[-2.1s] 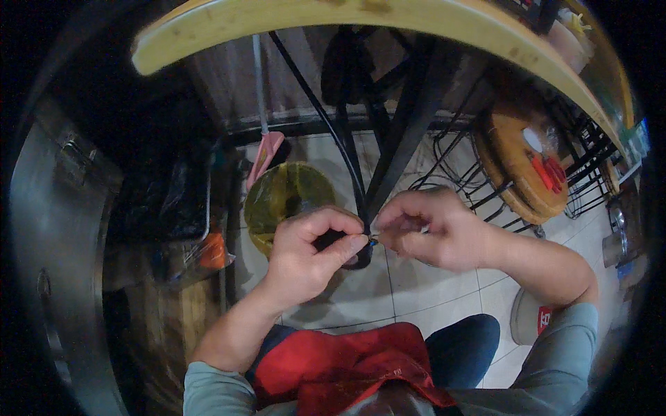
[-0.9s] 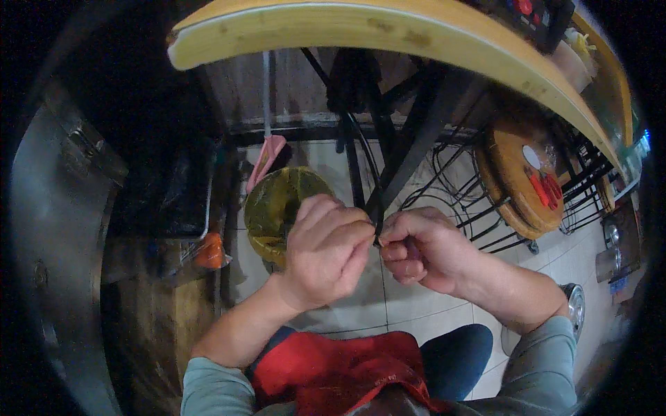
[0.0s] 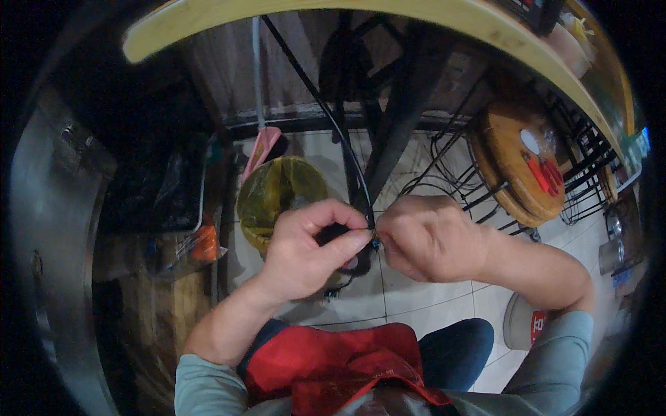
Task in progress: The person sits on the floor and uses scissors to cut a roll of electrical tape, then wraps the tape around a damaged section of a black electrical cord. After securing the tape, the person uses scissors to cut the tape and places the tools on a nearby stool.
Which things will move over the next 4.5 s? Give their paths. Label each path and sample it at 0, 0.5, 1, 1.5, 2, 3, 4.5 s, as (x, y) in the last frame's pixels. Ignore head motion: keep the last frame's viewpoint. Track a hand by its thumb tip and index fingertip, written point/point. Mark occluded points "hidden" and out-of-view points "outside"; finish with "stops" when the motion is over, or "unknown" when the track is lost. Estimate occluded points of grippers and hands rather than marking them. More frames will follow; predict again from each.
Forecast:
roll of black electrical tape: (350, 257) (353, 253) (360, 261) (360, 260) (360, 259) (351, 245) (361, 266)
left hand: (364, 239)/(361, 232) (359, 235)/(354, 228) (370, 234)/(367, 227) (366, 231)/(362, 227) (368, 234)/(366, 230) (355, 232)/(351, 222) (365, 245)/(364, 238)
right hand: (392, 245)/(387, 233) (409, 228)/(401, 216) (404, 242)/(401, 226) (385, 225)/(381, 240) (411, 253)/(401, 228) (402, 216)/(397, 216) (389, 228)/(382, 223)

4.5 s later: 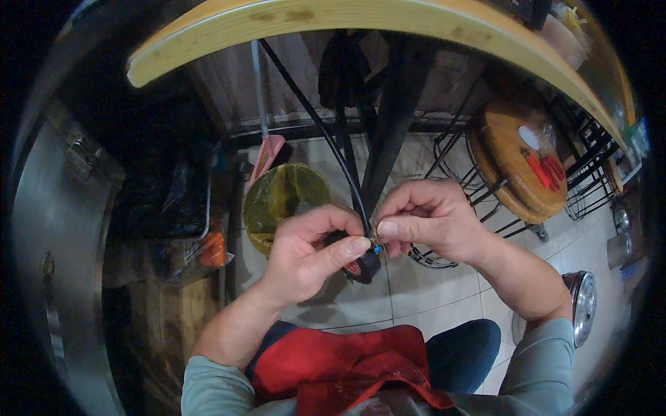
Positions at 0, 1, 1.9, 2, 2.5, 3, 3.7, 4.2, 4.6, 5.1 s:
black electrical cord with plug: (370, 233) (371, 234) (361, 209) (356, 212) (359, 218) (363, 218) (359, 224) (356, 214) (366, 216) (362, 221)
roll of black electrical tape: (358, 265) (358, 264) (376, 257) (391, 257) (414, 214) (388, 190) (362, 234) (374, 233) (394, 265) (388, 267)
left hand: (361, 246)/(361, 238) (368, 249)/(364, 242) (376, 211)/(365, 227) (367, 217)/(350, 235) (372, 221)/(364, 235) (377, 226)/(372, 229) (373, 231)/(363, 229) (375, 223)/(376, 219) (377, 224)/(376, 220) (376, 229)/(373, 227)
right hand: (384, 228)/(378, 224) (382, 236)/(380, 229) (384, 270)/(395, 250) (401, 268)/(411, 246) (437, 184)/(414, 179) (403, 184)/(405, 154) (373, 213)/(345, 240) (383, 257)/(378, 254) (403, 246)/(408, 237) (382, 291)/(402, 266)

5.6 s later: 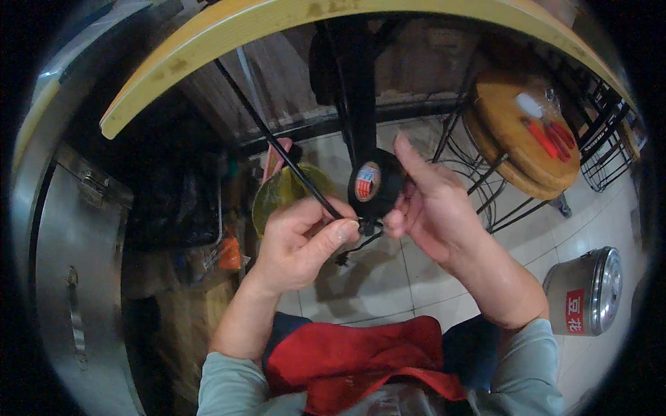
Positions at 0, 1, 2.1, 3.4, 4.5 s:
roll of black electrical tape: (375, 183) (343, 256) (357, 253) (343, 198) (352, 264)
left hand: (353, 226)/(353, 224) (350, 221)/(352, 214) (371, 287)/(358, 222) (301, 210)/(297, 180) (338, 289)/(353, 243)
right hand: (412, 136)/(385, 180) (370, 230)/(367, 231) (374, 241)/(376, 233) (365, 233)/(365, 245) (369, 240)/(375, 234)

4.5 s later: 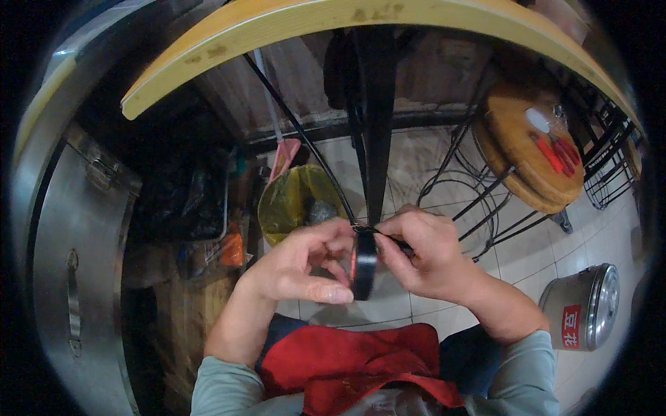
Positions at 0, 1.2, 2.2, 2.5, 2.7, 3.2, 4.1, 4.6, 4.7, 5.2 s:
black electrical cord with plug: (353, 220) (345, 225) (346, 226) (344, 225) (347, 230) (340, 228) (354, 208) (352, 224) (352, 224) (348, 228)
roll of black electrical tape: (363, 264) (361, 215) (355, 259) (351, 254) (344, 255) (341, 255) (339, 234) (328, 261) (340, 268) (326, 259)
left hand: (348, 287)/(365, 244) (352, 230)/(377, 188) (345, 242)/(345, 227) (344, 236)/(341, 230) (343, 225)/(339, 231) (328, 221)/(330, 225) (348, 240)/(344, 214) (324, 233)/(339, 218) (331, 251)/(345, 228) (340, 285)/(335, 238)
right hand: (381, 242)/(388, 236) (369, 243)/(373, 245) (366, 243)/(376, 243) (364, 244)/(376, 244) (361, 250)/(373, 246) (356, 251)/(368, 246) (356, 217)/(361, 227) (372, 232)/(365, 228) (371, 240)/(365, 230) (367, 243)/(366, 232)

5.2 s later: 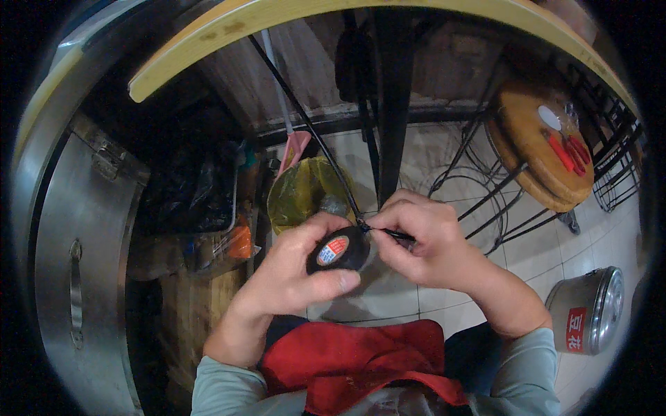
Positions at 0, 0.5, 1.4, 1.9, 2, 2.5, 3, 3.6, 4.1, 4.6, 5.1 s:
black electrical cord with plug: (360, 220) (330, 168) (345, 227) (357, 209) (357, 207) (314, 153) (344, 227) (384, 231) (362, 214) (369, 211) (338, 172)
roll of black electrical tape: (337, 253) (372, 196) (363, 210) (344, 240) (354, 232) (353, 190) (358, 211) (361, 219) (370, 201) (356, 234) (353, 221)
left hand: (351, 279)/(347, 231) (347, 227)/(357, 206) (353, 239)/(381, 182) (335, 280)/(347, 217) (342, 287)/(342, 215) (366, 193)/(333, 196) (328, 189)/(362, 169) (309, 197)/(312, 170) (312, 262)/(332, 204) (330, 248)/(337, 207) (368, 238)/(358, 205)
right hand: (379, 237)/(379, 226) (372, 240)/(373, 230) (364, 241)/(367, 241) (379, 231)/(385, 221) (380, 232)/(385, 222) (354, 242)/(359, 236) (359, 240)/(360, 239) (365, 229)/(371, 223) (369, 225)/(373, 227) (379, 220)/(382, 219) (370, 229)/(374, 218)

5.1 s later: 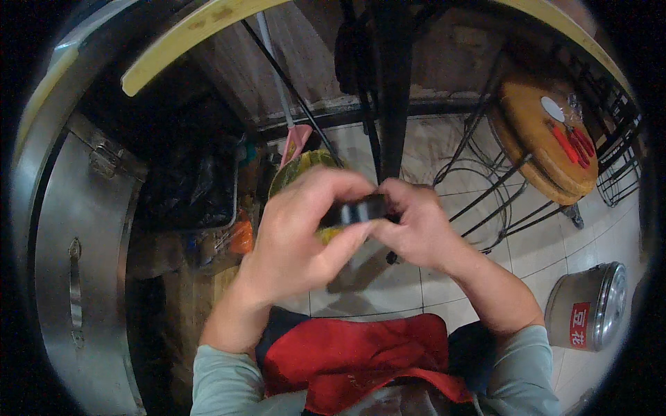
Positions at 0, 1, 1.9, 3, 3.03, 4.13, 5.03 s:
black electrical cord with plug: (338, 163) (368, 202) (361, 209) (348, 183) (348, 183) (354, 179) (360, 174)
roll of black electrical tape: (354, 212) (362, 211) (342, 242) (364, 237) (366, 237) (372, 194) (359, 222)
left hand: (370, 230)/(359, 196) (365, 230)/(377, 184) (358, 196)/(350, 207) (356, 187)/(354, 197) (357, 188)/(355, 197) (361, 190)/(359, 198) (368, 184)/(371, 183)
right hand: (372, 221)/(376, 210) (385, 207)/(379, 212) (372, 220)/(374, 217) (364, 271)/(381, 252) (366, 269)/(381, 252) (393, 190)/(388, 168) (364, 253)/(386, 236)

